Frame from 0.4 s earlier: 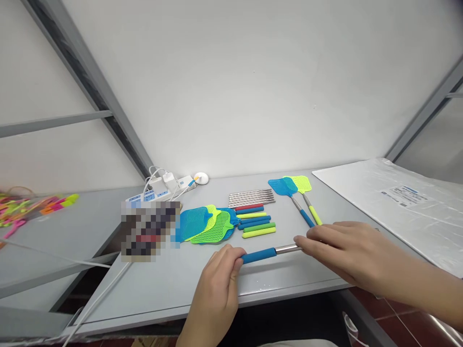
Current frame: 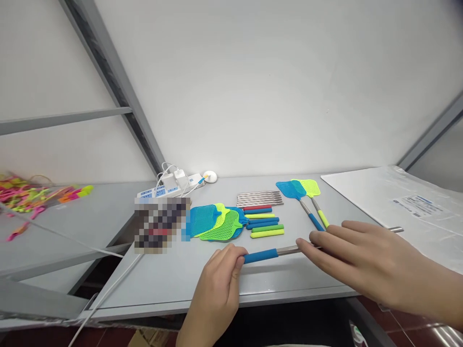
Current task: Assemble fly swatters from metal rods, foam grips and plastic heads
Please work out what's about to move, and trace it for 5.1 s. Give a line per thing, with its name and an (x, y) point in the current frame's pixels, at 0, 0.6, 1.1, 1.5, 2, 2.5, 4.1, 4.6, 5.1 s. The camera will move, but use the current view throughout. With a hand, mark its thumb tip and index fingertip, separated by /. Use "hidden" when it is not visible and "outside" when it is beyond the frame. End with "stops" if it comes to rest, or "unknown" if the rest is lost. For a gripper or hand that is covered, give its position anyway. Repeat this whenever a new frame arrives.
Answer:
blue foam grip: (258, 256) (225, 279) (196, 285) (189, 287) (195, 267) (138, 265) (200, 235) (251, 186) (256, 219)
telescopic metal rod: (293, 250) (265, 261) (224, 274) (216, 276) (212, 248) (153, 224) (215, 211) (267, 167) (266, 202)
blue plastic swatter head: (203, 220) (203, 220) (203, 220) (203, 220) (203, 220) (194, 230) hidden hidden hidden
left hand: (241, 260)/(251, 261) (219, 267)/(227, 281) (171, 254)/(207, 261) (161, 256)/(199, 265) (206, 261)/(212, 265) (147, 252)/(157, 254) (212, 228)/(200, 248) (260, 183)/(252, 198) (260, 216)/(265, 230)
right hand: (329, 259)/(301, 247) (278, 260)/(278, 258) (246, 274)/(241, 286) (227, 271)/(233, 284) (212, 247)/(221, 248) (179, 257)/(187, 214) unknown

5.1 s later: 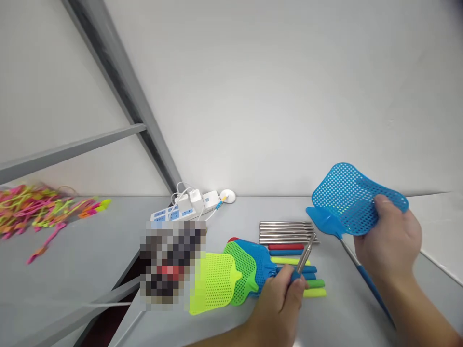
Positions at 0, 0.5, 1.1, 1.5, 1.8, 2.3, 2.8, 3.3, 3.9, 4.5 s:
blue foam grip: (294, 277) (299, 279) (297, 278) (313, 271) outside (262, 341) outside outside outside outside
telescopic metal rod: (307, 252) (311, 255) (315, 256) (325, 251) (316, 259) (340, 242) (369, 266) outside outside hidden
blue plastic swatter head: hidden (349, 205) (347, 202) (351, 198) (324, 208) (407, 186) outside hidden hidden hidden
left hand: (302, 278)/(306, 295) (308, 281)/(311, 298) (304, 278)/(306, 293) (326, 270)/(327, 289) (330, 264)/(328, 279) (311, 275)/(295, 300) (308, 298)/(298, 322) outside unknown

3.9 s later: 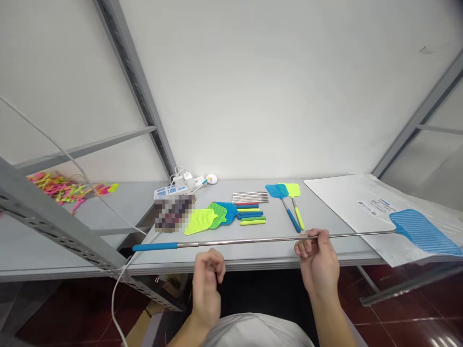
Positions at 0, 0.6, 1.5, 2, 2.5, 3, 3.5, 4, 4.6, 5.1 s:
blue foam grip: (156, 247) (185, 234) (111, 246) (144, 243) (152, 242) (190, 260) (229, 264) (280, 250) (316, 214) (305, 220)
telescopic metal rod: (286, 239) (331, 240) (246, 237) (250, 236) (254, 236) (255, 249) (268, 251) (300, 240) (315, 203) (301, 206)
blue plastic swatter head: (424, 232) (423, 231) (421, 229) (384, 232) (379, 230) (312, 242) (311, 237) (345, 215) (314, 186) (298, 192)
left hand: (210, 265)/(218, 267) (209, 229)/(221, 248) (140, 238)/(156, 249) (168, 234)/(185, 239) (181, 231)/(194, 236) (235, 247)/(250, 246) (271, 252)/(280, 243) (271, 252)/(278, 246) (274, 230)/(282, 229) (290, 233)/(295, 222)
right hand: (324, 229)/(311, 236) (353, 232)/(337, 239) (355, 227)/(337, 229) (325, 230)/(309, 228) (377, 232)/(350, 221) (302, 240)/(291, 229) (297, 243)/(283, 233) (304, 230)/(293, 223) (309, 208)/(314, 207) (303, 210)/(303, 211)

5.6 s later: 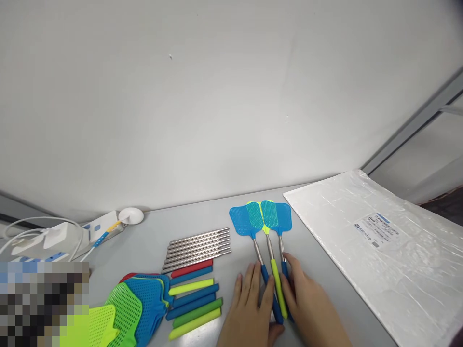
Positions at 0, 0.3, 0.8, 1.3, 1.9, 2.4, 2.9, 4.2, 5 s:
blue foam grip: (287, 276) (287, 277) (290, 297) stops
neon yellow foam grip: (195, 324) (195, 324) (195, 324) (195, 324) (200, 337) (215, 345) outside outside outside
telescopic metal rod: (199, 235) (199, 235) (199, 235) (199, 235) (193, 240) (216, 248) outside outside outside
left hand: (273, 322)/(274, 277) (274, 315)/(275, 275) outside/(245, 322) outside outside outside outside outside outside
right hand: (286, 274)/(281, 258) (286, 275)/(281, 259) (287, 283)/(287, 264) (184, 303)/(193, 291) (183, 245)/(188, 246) (210, 273)/(199, 255) outside outside outside

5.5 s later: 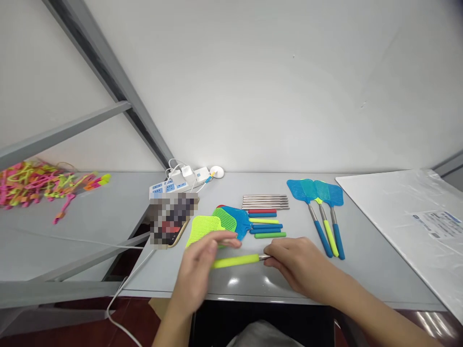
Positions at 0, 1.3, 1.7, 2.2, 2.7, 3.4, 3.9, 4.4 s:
neon yellow foam grip: (237, 260) (239, 268) (230, 285) (215, 296) hidden hidden hidden hidden
telescopic metal rod: (266, 256) (258, 258) (254, 269) (233, 284) (178, 278) (208, 287) (274, 346) outside
neon yellow plastic swatter head: (205, 229) (205, 229) (205, 229) (205, 229) (198, 238) (255, 228) (311, 278) outside
left hand: (214, 238)/(236, 236) (233, 274)/(236, 285) (210, 294)/(212, 313) (208, 305)/(211, 315) (169, 303)/(177, 318) (197, 307)/(211, 321) outside outside
right hand: (268, 260)/(273, 267) (258, 256)/(261, 259) (254, 271)/(253, 273) (232, 283)/(238, 289) (194, 263)/(190, 220) (269, 220)/(246, 198) (321, 304)/(285, 245) outside/(341, 312)

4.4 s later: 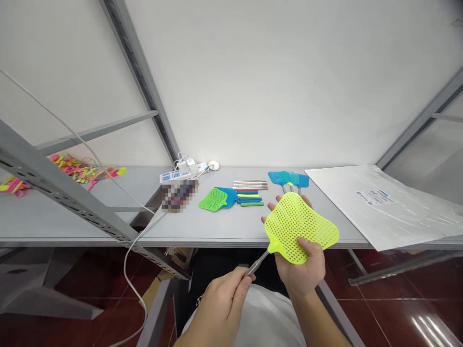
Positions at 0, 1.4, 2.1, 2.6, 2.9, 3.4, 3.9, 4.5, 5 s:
neon yellow foam grip: hidden hidden hidden (181, 256) (192, 229) (119, 249) (127, 252) (201, 234) (216, 238)
telescopic metal rod: (258, 263) (238, 258) (267, 232) (271, 228) (269, 233) (266, 224) (278, 227) (334, 213) (313, 225)
neon yellow plastic swatter head: (300, 227) (279, 218) (341, 204) (347, 203) (349, 240) (397, 212) (423, 217) outside (416, 217)
left hand: (249, 277)/(256, 289) (233, 268)/(233, 283) (232, 250)/(220, 265) (230, 243)/(239, 234) (243, 253)/(251, 271) (179, 227)/(178, 249) (177, 228)/(186, 249) (184, 225)/(194, 240) (204, 228)/(209, 249)
right hand: (287, 236)/(273, 203) (266, 233)/(251, 219) (306, 210)/(302, 213) (276, 221)/(268, 227) (277, 226)/(269, 232) (335, 204)/(327, 212) (364, 207)/(352, 213) (301, 212)/(292, 214) (255, 231)/(250, 228)

